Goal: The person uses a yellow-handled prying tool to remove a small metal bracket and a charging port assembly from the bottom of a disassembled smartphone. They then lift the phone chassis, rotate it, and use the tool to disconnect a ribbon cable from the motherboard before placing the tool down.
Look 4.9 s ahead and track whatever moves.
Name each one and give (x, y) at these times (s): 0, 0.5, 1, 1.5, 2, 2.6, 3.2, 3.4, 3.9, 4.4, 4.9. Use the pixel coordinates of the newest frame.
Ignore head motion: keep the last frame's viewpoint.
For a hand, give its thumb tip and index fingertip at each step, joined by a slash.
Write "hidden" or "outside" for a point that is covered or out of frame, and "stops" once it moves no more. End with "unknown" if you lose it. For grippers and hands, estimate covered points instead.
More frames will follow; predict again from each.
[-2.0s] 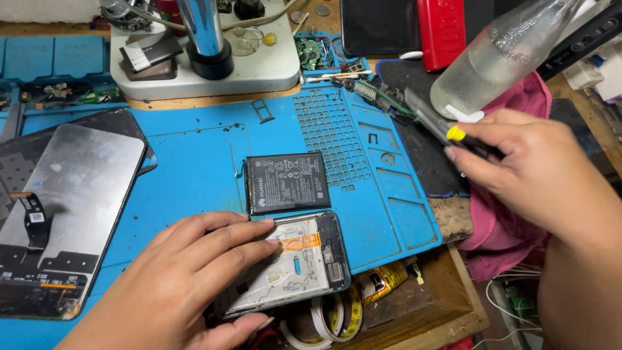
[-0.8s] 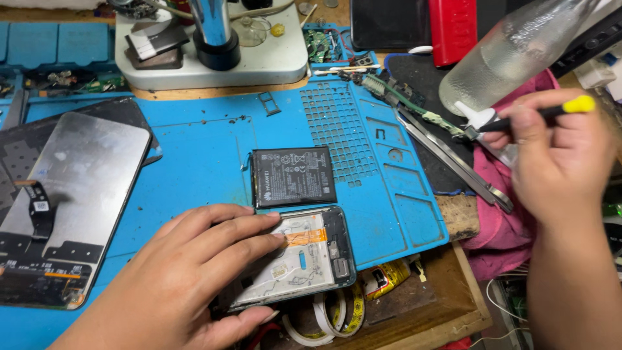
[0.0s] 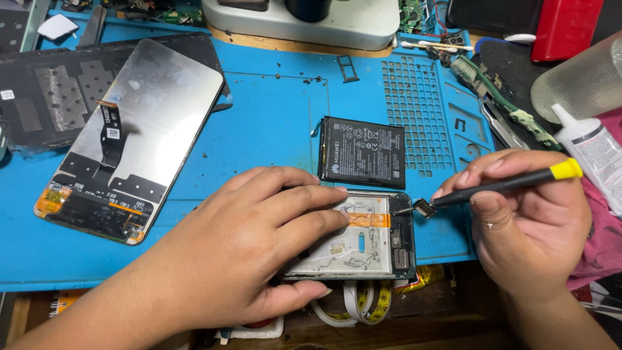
black screwdriver with yellow cap: (496, 189) (486, 177) (488, 193) (492, 205) (489, 202) (489, 198) (441, 212) (449, 208) (471, 197) (468, 209) (451, 196)
left hand: (321, 293)/(340, 220) (319, 291)/(339, 215) (321, 293)/(342, 207) (365, 281)/(379, 205) (363, 278)/(381, 207) (361, 282)/(383, 211) (362, 281)/(382, 215) (361, 280)/(374, 221) (369, 280)/(379, 210) (366, 268)/(380, 209) (360, 263)/(379, 210)
right hand: (486, 198)/(499, 178) (481, 182)/(492, 169) (473, 196)/(497, 188) (476, 206)/(500, 192) (470, 204)/(498, 187) (465, 198)/(496, 183) (416, 230)/(442, 193) (423, 257)/(443, 233) (445, 201)/(474, 172) (428, 220)/(468, 174) (412, 225)/(474, 160)

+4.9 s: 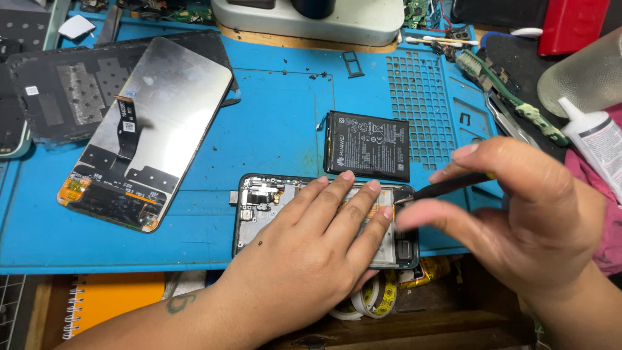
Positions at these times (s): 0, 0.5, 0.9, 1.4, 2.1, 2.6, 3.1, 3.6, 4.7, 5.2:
black screwdriver with yellow cap: (452, 185) (429, 205) (425, 203) (454, 199) (411, 212) (530, 177) outside (564, 100) (456, 155) (453, 155)
open phone chassis with orange ribbon cable: (327, 222) (326, 222) (326, 222) (326, 222) (323, 226) (320, 233) (309, 232) (295, 237) (297, 230) (297, 230)
left hand: (363, 251)/(382, 199) (359, 247)/(375, 204) (359, 246)/(378, 198) (360, 250)/(381, 202) (358, 261)/(375, 207) (364, 273)/(369, 207) (347, 285)/(375, 212) (330, 292)/(357, 215) (339, 286)/(360, 214) (335, 284)/(362, 214)
right hand: (414, 214)/(474, 148) (434, 228)/(461, 203) (433, 221)/(458, 193) (406, 218)/(455, 170) (425, 231)/(437, 203) (407, 254)/(407, 227) (590, 145)/outside (530, 115)/(620, 46) (451, 162)/(485, 101) (445, 161)/(476, 103)

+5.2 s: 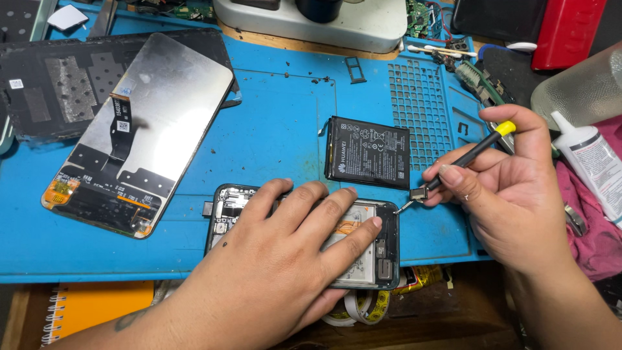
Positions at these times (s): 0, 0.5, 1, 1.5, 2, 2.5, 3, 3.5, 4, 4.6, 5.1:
black screwdriver with yellow cap: (459, 164) (476, 175) (476, 225) (486, 207) (490, 203) (487, 210) (435, 229) (455, 225) (466, 226) (475, 219) (465, 223)
open phone chassis with orange ribbon cable: (303, 237) (303, 238) (304, 236) (302, 236) (296, 238) (297, 235) (301, 242) (306, 239) (314, 244) (324, 238) (322, 237)
left hand: (341, 293)/(371, 222) (341, 295)/(370, 224) (342, 289)/(375, 220) (354, 302)/(391, 218) (366, 298)/(393, 212) (364, 297)/(395, 211) (367, 307)/(393, 224) (368, 309)/(386, 221) (335, 313)/(346, 226) (333, 310)/(340, 228) (335, 307)/(345, 220)
right hand: (452, 170)/(483, 114) (454, 189)/(514, 130) (453, 231)/(492, 217) (459, 213)/(525, 182) (455, 212)/(540, 181) (433, 234)/(502, 178) (438, 266)/(489, 243) (417, 235)/(486, 211) (434, 224)/(515, 198) (453, 222)/(497, 189) (438, 223)/(490, 200)

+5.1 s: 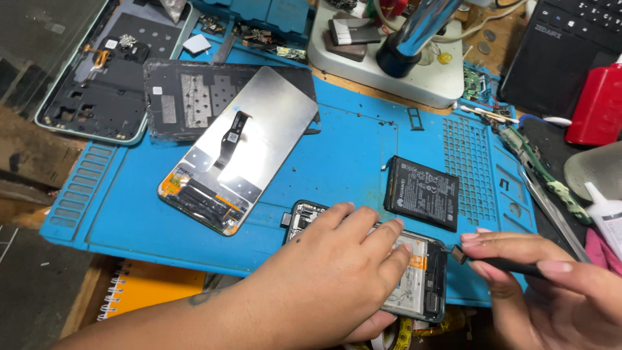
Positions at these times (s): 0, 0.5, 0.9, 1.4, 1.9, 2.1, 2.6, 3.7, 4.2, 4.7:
black screwdriver with yellow cap: (515, 267) (577, 121) (571, 118) (558, 105) (587, 106) (583, 109) (588, 114) outside outside (567, 149)
open phone chassis with orange ribbon cable: (364, 262) (356, 261) (349, 261) (347, 261) (348, 260) (355, 258) (340, 255) stops
left hand: (381, 327)/(400, 247) (388, 321)/(404, 247) (390, 318)/(403, 247) (391, 319)/(406, 245) (393, 318)/(406, 246) (421, 336)/(430, 244) (496, 135)/(495, 113) (495, 137)/(512, 136) (501, 136)/(521, 131) (413, 241)/(459, 203)
right hand: (485, 264)/(544, 248) (548, 132)/outside (538, 123)/(609, 92) (530, 110)/(592, 83) (554, 112)/outside (544, 115)/(617, 92) (552, 117)/outside (605, 202)/outside outside (554, 161)/(564, 136)

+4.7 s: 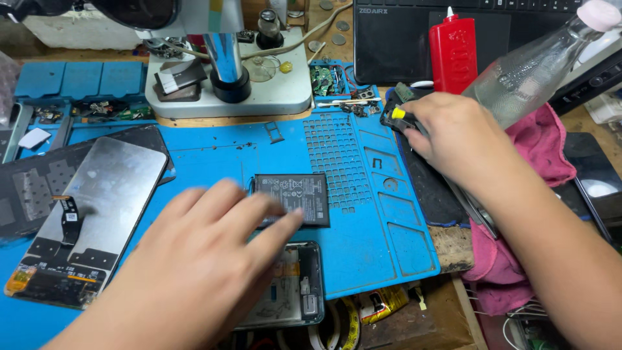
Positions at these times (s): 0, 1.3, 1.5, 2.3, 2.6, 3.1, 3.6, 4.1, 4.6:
black screwdriver with yellow cap: (410, 119) (462, 78) (468, 72) (458, 151) (434, 143) (342, 111) (284, 106) (361, 149) (387, 223)
black plastic motherboard cover: (396, 114) (410, 69) (410, 65) (420, 184) (394, 189) stops
left hand: (263, 260)/(293, 210) (218, 347)/(220, 246) (220, 349)/(222, 248) (226, 345)/(226, 245) outside/(224, 250) outside/(226, 268) (218, 348)/(223, 264) outside/(220, 264) outside/(298, 273)
right hand: (405, 133)/(404, 108) (430, 81)/(433, 72) (435, 69)/(444, 59) (432, 166)/(416, 153) (414, 157)/(409, 130) (324, 111)/(321, 127) (268, 123)/(272, 110) (346, 164)/(351, 149) (375, 230)/(387, 219)

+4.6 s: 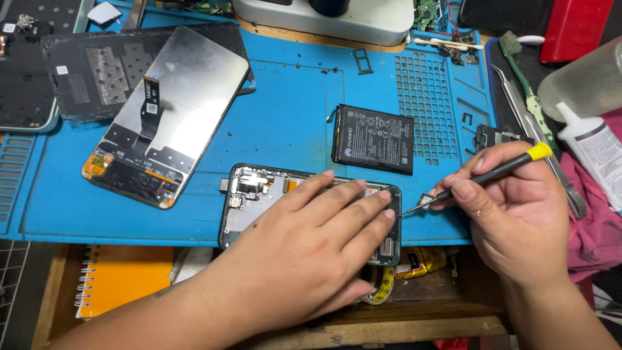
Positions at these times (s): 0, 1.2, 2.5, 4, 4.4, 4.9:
black screwdriver with yellow cap: (481, 180) (493, 203) (513, 149) (479, 227) (488, 233) (490, 246)
left hand: (370, 292)/(386, 211) (415, 252)/(405, 233) (361, 208)/(364, 186) (373, 269)/(370, 246) (385, 265)/(382, 252) (377, 258)/(367, 249)
right hand: (463, 185)/(482, 177) (475, 220)/(492, 207) (500, 160)/(574, 116) (433, 240)/(484, 185) (445, 245)/(477, 199) (437, 252)/(446, 232)

